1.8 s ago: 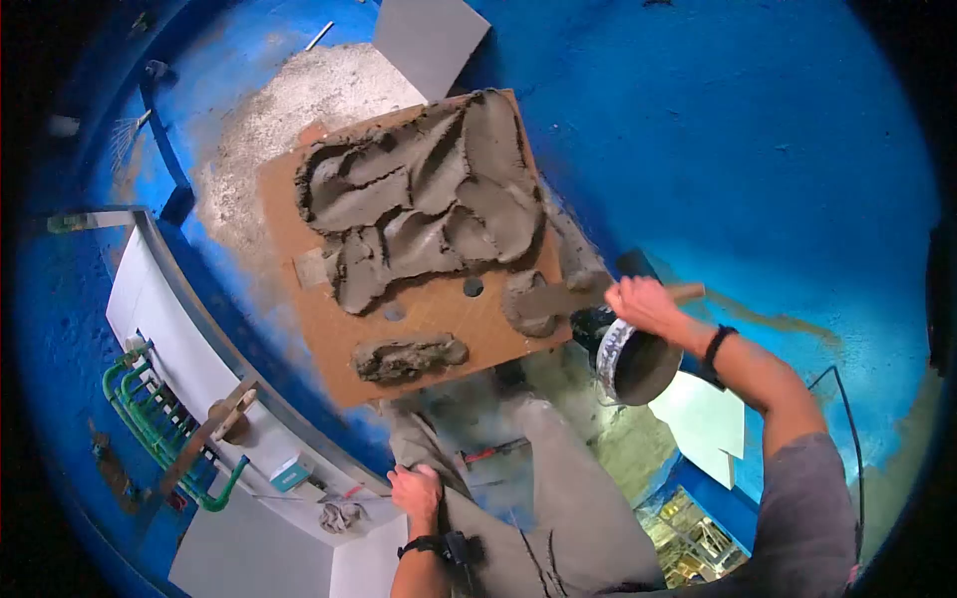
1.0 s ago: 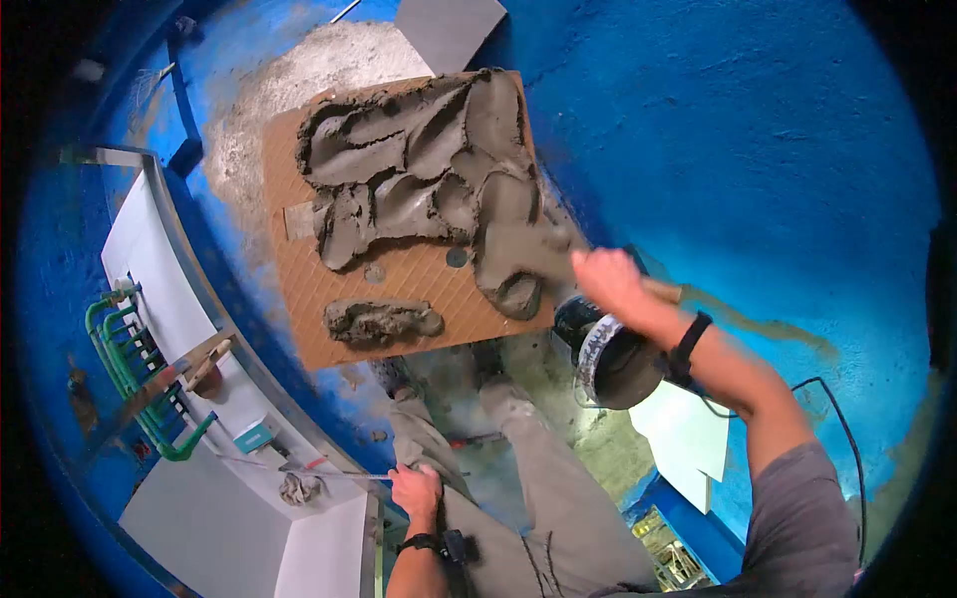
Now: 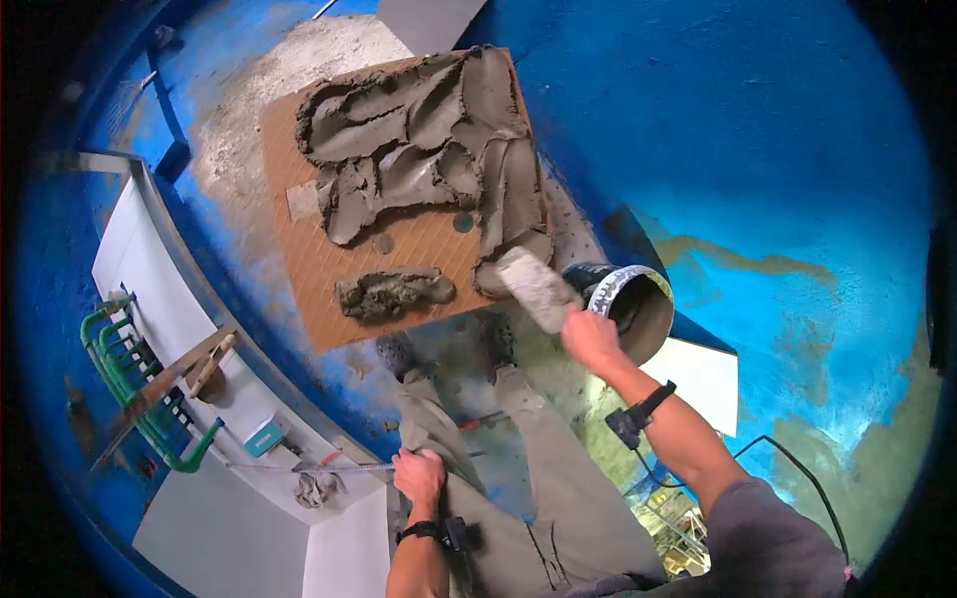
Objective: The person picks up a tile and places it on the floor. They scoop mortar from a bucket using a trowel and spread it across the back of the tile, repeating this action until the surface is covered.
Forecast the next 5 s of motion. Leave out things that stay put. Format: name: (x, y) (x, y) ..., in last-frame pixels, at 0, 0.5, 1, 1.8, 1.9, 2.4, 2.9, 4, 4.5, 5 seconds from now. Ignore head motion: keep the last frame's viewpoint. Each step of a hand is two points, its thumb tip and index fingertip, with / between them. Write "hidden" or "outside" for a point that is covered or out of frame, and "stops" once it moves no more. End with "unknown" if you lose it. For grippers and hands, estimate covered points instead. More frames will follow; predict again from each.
steel trowel with wooden handle: (541, 293) (508, 300) (567, 318) (575, 265) (552, 263) (549, 179) (542, 206) (534, 76) (502, 52) (431, 54)
tape measure with extended blade: (384, 466) (406, 462) (422, 445) (414, 444) (408, 443) (404, 440) (445, 423) (401, 382) (395, 392) (391, 393)
left hand: (425, 453)/(409, 455) (446, 457)/(429, 460) (450, 455)/(431, 454) (449, 443)/(431, 444) (445, 443)/(429, 444) (447, 423)/(429, 428) (494, 400)/(463, 395) (460, 341)/(435, 343) (448, 334)/(428, 341) (440, 333)/(422, 342)
right hand: (568, 326)/(577, 324) (524, 343)/(535, 345) (556, 349)/(560, 354) (598, 295)/(604, 299) (590, 277)/(598, 278) (580, 212)/(584, 217) (582, 211)/(591, 214) (558, 100)/(566, 106) (532, 64)/(539, 72) (465, 49)/(473, 52)

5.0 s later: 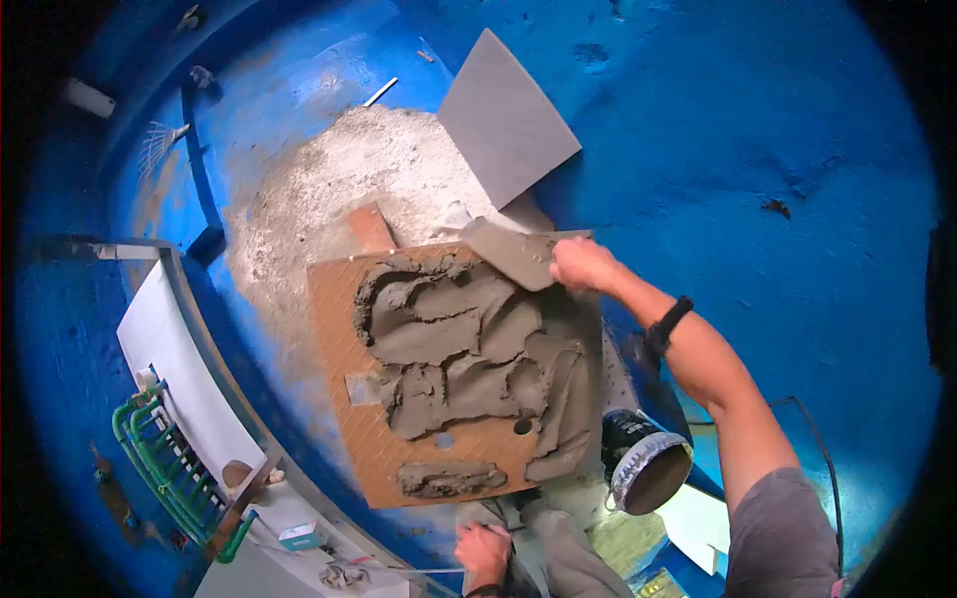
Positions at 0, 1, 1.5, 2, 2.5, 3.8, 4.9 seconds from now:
steel trowel with wooden handle: (516, 257) (482, 261) (364, 280) (488, 202) (365, 230) (615, 317) (427, 332)
tape measure with extended blade: (450, 571) (452, 575) (454, 577) (455, 578) (454, 580) (467, 588) outside
left hand: (494, 529)/(477, 530) (489, 528)/(474, 531) (489, 529)/(475, 532) (483, 533)/(472, 535) (481, 530)/(469, 534) (506, 533)/(489, 536) (479, 573)/(454, 573)
right hand: (556, 264)/(562, 261) (525, 265)/(533, 262) (408, 309)/(415, 305) (512, 229)/(520, 224) (387, 252)/(398, 249) (618, 332)/(619, 344) (448, 361)/(461, 361)

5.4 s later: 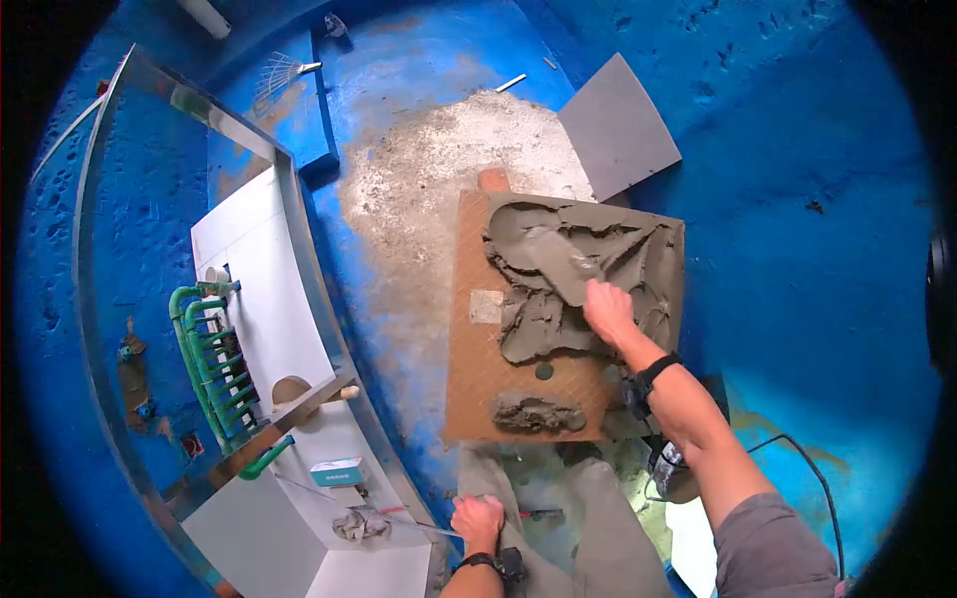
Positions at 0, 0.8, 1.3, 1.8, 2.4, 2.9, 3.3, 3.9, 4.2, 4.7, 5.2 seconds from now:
steel trowel with wooden handle: (567, 269) (652, 306) (605, 285) (658, 277) (524, 257) (506, 269) (502, 282) (537, 268) (484, 296) (483, 289) (412, 308)
left hand: (488, 500)/(472, 503) (488, 499)/(471, 502) (496, 497)/(477, 500) (503, 499)/(484, 503) (493, 498)/(478, 505) (483, 498)/(468, 503) (478, 499)/(463, 503) (476, 497)/(464, 503) (477, 496)/(465, 502) (475, 494)/(463, 500) (466, 491)/(454, 497)
right hand: (583, 306)/(590, 299) (656, 341)/(658, 343) (614, 315)/(616, 312) (661, 308)/(662, 311) (541, 291)/(549, 292) (533, 299)/(542, 297) (523, 315)/(533, 312) (546, 309)/(554, 310) (500, 333)/(507, 340) (522, 323)/(532, 318) (452, 321)/(458, 318)

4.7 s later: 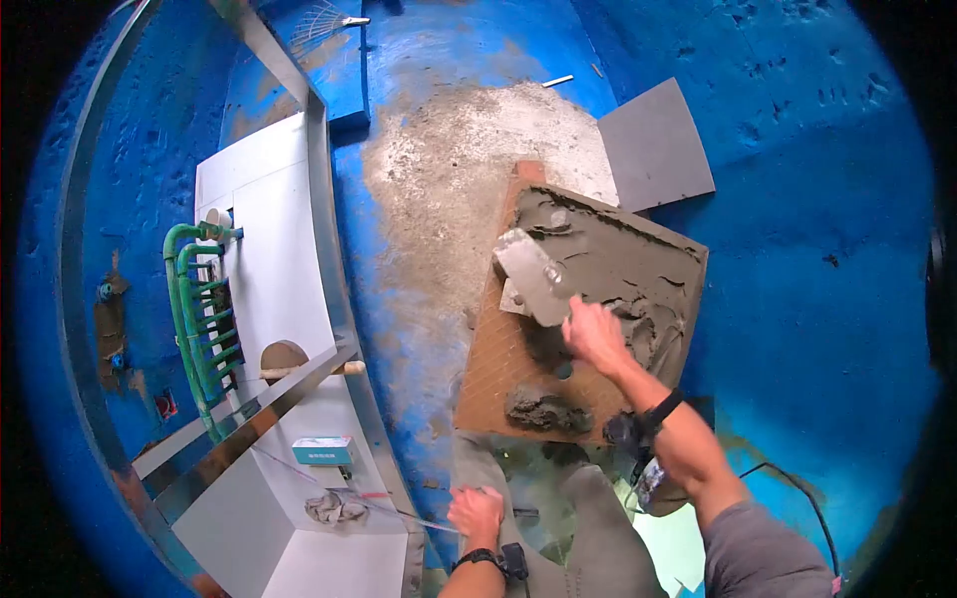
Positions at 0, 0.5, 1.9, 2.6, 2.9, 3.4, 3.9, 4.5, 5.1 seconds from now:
steel trowel with wooden handle: (535, 280) (448, 287) (546, 167) (527, 183) (464, 239) (607, 375) (596, 428) (579, 330) (564, 369)
tape measure with extended blade: (446, 528) (437, 523) (424, 506) (424, 504) (421, 505) (455, 530) (467, 544) (454, 544) (450, 544)
left hand: (485, 489)/(469, 495) (475, 486)/(460, 491) (468, 470)/(454, 477) (467, 472)/(453, 478) (466, 473)/(452, 478) (497, 499)/(480, 502) (506, 550)/(480, 549) (489, 542)/(476, 547) (488, 541)/(475, 545)
right hand: (570, 320)/(579, 316) (491, 307)/(495, 305) (576, 185)/(582, 187) (556, 194)/(565, 195) (500, 255)/(507, 255) (615, 410)/(622, 413) (603, 462)/(607, 464) (610, 354)/(620, 343) (602, 389)/(607, 376)

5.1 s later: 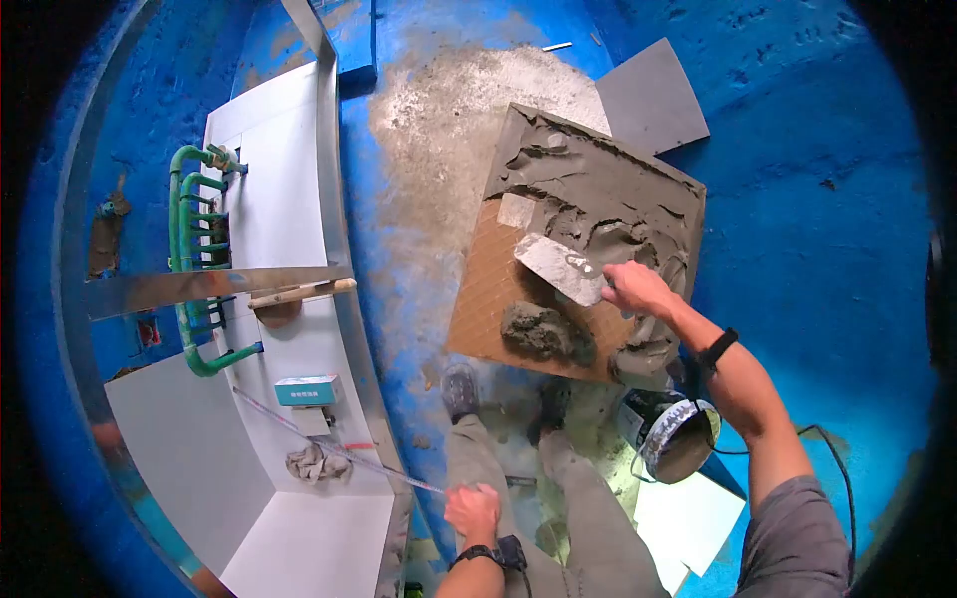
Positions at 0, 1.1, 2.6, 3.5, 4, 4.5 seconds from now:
steel trowel with wooden handle: (564, 271) (566, 217) (644, 305) (624, 328) (647, 355) (634, 339)
tape measure with extended blade: (437, 490) (442, 486) (447, 488) (450, 487) stops
right hand: (605, 290)/(610, 280) (601, 243)/(604, 245) (658, 336)/(661, 335) (647, 360)/(652, 355) (651, 382)/(651, 390) (646, 379)/(647, 386)

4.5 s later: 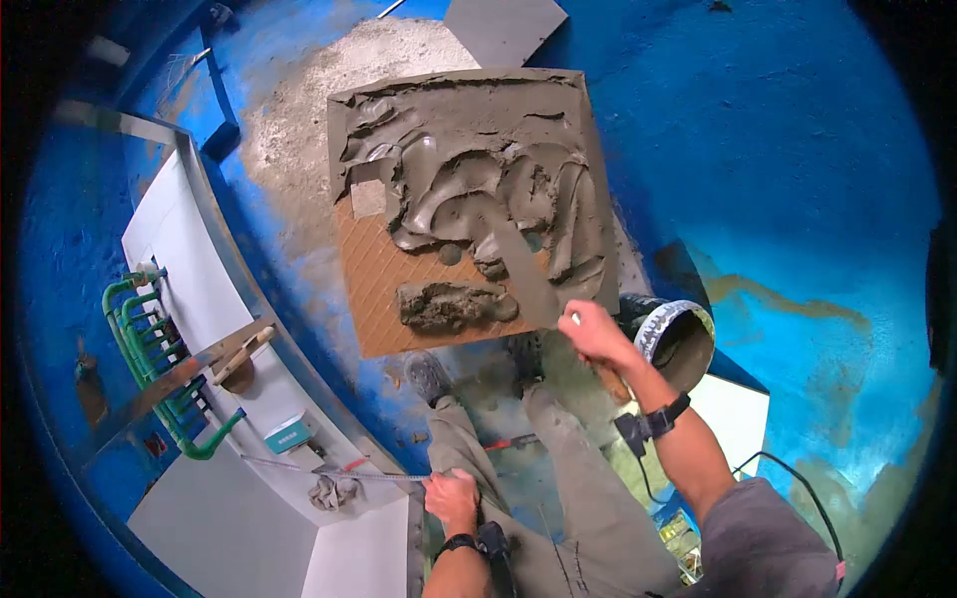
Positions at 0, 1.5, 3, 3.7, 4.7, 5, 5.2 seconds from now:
steel trowel with wooden handle: (529, 281) (559, 315) (457, 341) (569, 327) (600, 314) (607, 299) (608, 298)
right hand: (560, 321)/(567, 328) (558, 358)/(564, 363) (469, 387)/(478, 386) (571, 370)/(581, 366) (612, 361)/(626, 362) (622, 343)/(637, 343) (625, 342)/(639, 341)

